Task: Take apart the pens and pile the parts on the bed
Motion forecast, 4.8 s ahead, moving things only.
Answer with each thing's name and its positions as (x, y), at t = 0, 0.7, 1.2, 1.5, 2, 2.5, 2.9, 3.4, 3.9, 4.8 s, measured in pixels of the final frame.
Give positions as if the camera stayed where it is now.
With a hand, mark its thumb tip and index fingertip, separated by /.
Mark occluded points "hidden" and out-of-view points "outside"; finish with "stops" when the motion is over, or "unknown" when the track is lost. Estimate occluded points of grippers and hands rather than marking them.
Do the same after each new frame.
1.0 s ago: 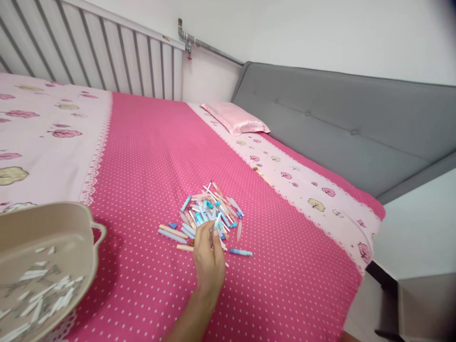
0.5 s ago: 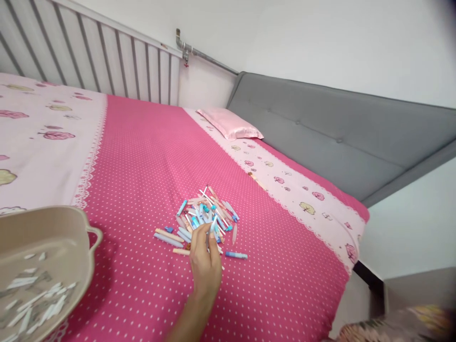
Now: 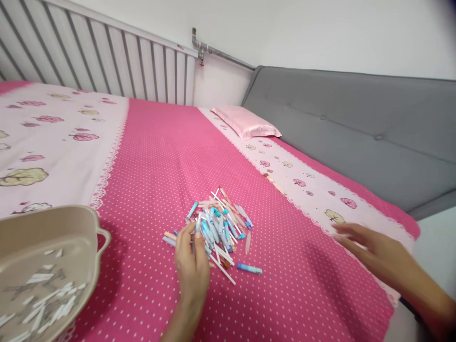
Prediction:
light blue pen lower barrel with refill: (197, 231) (198, 232) (243, 247) (252, 254) (252, 255) (251, 256) (250, 257) (249, 260) (251, 271) (254, 264)
blue patterned pen upper barrel: hidden (211, 223) (255, 224) (274, 228) (266, 229) (261, 232) (259, 234) (258, 236) (256, 235) (261, 240)
left hand: (200, 234)/(198, 223) (201, 233)/(201, 228) (245, 247)/(244, 241) (255, 253)/(254, 253) (256, 255)/(255, 254) (255, 254)/(255, 253) (255, 253)/(256, 251) (253, 252)/(255, 250) (259, 255)/(258, 259) (264, 264)/(255, 268)

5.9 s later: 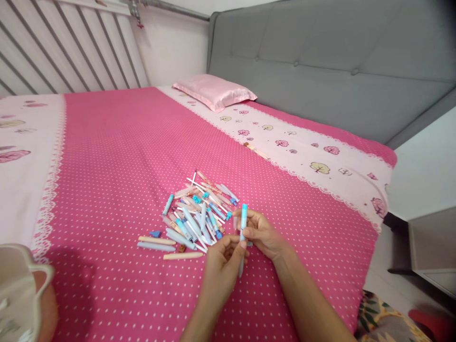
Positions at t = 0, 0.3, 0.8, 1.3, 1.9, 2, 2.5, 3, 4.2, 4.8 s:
blue patterned pen upper barrel: (244, 219) (242, 218) (241, 219) (238, 218) (242, 224) (241, 223) (237, 219) (243, 221) (229, 220) (230, 220)
left hand: (248, 240)/(249, 245) (245, 238)/(248, 242) (247, 239)/(250, 243) (243, 237)/(248, 241) (253, 243)/(245, 254) (251, 242)/(246, 252) (242, 236)/(252, 241) (247, 241)/(252, 247) (238, 235)/(240, 242) (240, 235)/(240, 241)
right hand: (243, 233)/(235, 215) (248, 227)/(232, 213) (243, 233)/(232, 214) (245, 227)/(231, 213) (242, 238)/(232, 219) (242, 236)/(231, 218) (241, 230)/(230, 212) (246, 234)/(234, 217) (234, 222)/(226, 211) (237, 216)/(234, 209)

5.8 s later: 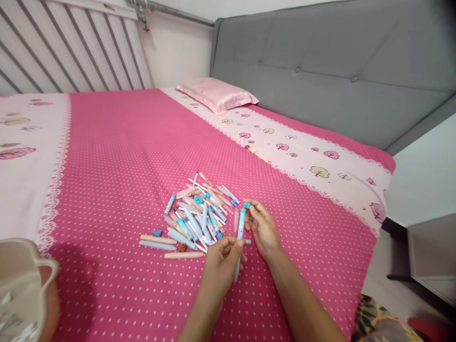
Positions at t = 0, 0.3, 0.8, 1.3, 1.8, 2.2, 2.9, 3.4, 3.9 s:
light blue pen lower barrel with refill: (237, 263) (237, 263) (241, 250) (238, 264) (239, 264) (227, 241) (211, 227) (215, 225) (245, 189)
blue patterned pen upper barrel: (242, 224) (245, 223) (248, 225) (243, 225) (242, 225) (218, 215) (178, 224) (184, 223) (227, 174)
turquoise pen topper: (247, 205) (249, 207) (252, 209) (246, 210) (242, 209) (214, 199) (158, 222) (166, 222) (217, 163)
left hand: (247, 238)/(246, 248) (248, 240)/(246, 249) (250, 241)/(247, 253) (247, 239)/(246, 248) (247, 241)/(244, 246) (226, 229)/(226, 226) (202, 226)/(201, 222) (209, 227)/(206, 221) (214, 228)/(209, 222)
right hand: (250, 207)/(245, 202) (252, 207)/(247, 203) (256, 208)/(250, 205) (251, 210)/(241, 205) (252, 209)/(244, 198) (245, 216)/(242, 215) (223, 237)/(221, 225) (227, 228)/(224, 224) (253, 197)/(252, 194)

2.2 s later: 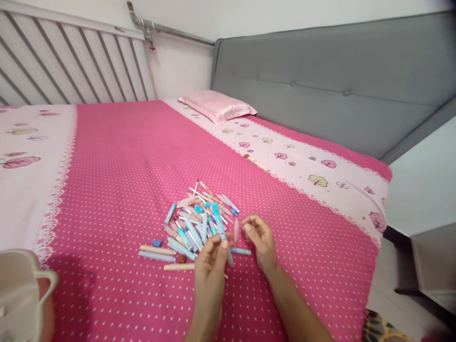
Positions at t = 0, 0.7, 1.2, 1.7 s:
light blue pen lower barrel with refill: (228, 252) (212, 237) (216, 235) (246, 198)
blue patterned pen upper barrel: (219, 224) (180, 233) (185, 233) (228, 183)
turquoise pen topper: (215, 208) (160, 232) (168, 232) (218, 173)
left hand: (228, 240)/(227, 236) (203, 236)/(202, 232) (210, 237)/(207, 231) (215, 238)/(210, 232)
right hand: (246, 225)/(243, 224) (225, 247)/(222, 234) (228, 238)/(225, 233) (253, 206)/(253, 203)

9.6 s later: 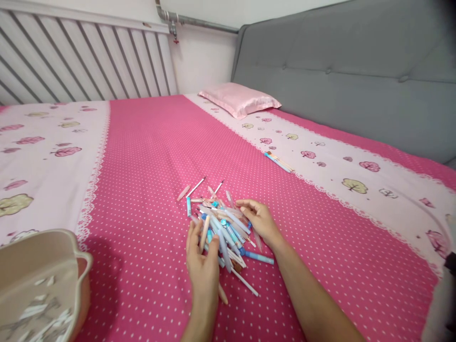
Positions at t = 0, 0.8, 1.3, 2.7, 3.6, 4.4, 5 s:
peach pen barrel: hidden (210, 229) (210, 229) (207, 231) (187, 239) (183, 237) (183, 237)
light blue pen barrel: hidden hidden hidden hidden hidden (215, 236) (197, 241)
right hand: (241, 208)/(236, 203) (237, 213)/(238, 207) (242, 206)/(239, 203) (239, 211)/(235, 207) (235, 216)/(233, 214) (236, 214)/(235, 214) (239, 209)/(237, 209)

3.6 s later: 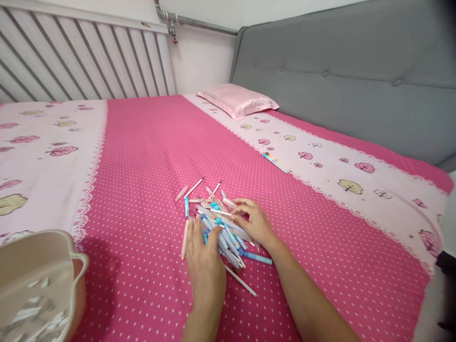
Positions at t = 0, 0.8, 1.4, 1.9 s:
light blue pen barrel: hidden (213, 236) (195, 241) (203, 231)
white pen refill: (222, 213) (222, 213) (225, 204) (233, 201)
left hand: (212, 240)/(220, 229) (218, 238)/(217, 227) (206, 240)/(199, 230) (213, 238)/(205, 220)
right hand: (233, 217)/(231, 215) (234, 214)/(233, 215) (237, 209)/(235, 210) (246, 201)/(245, 200)

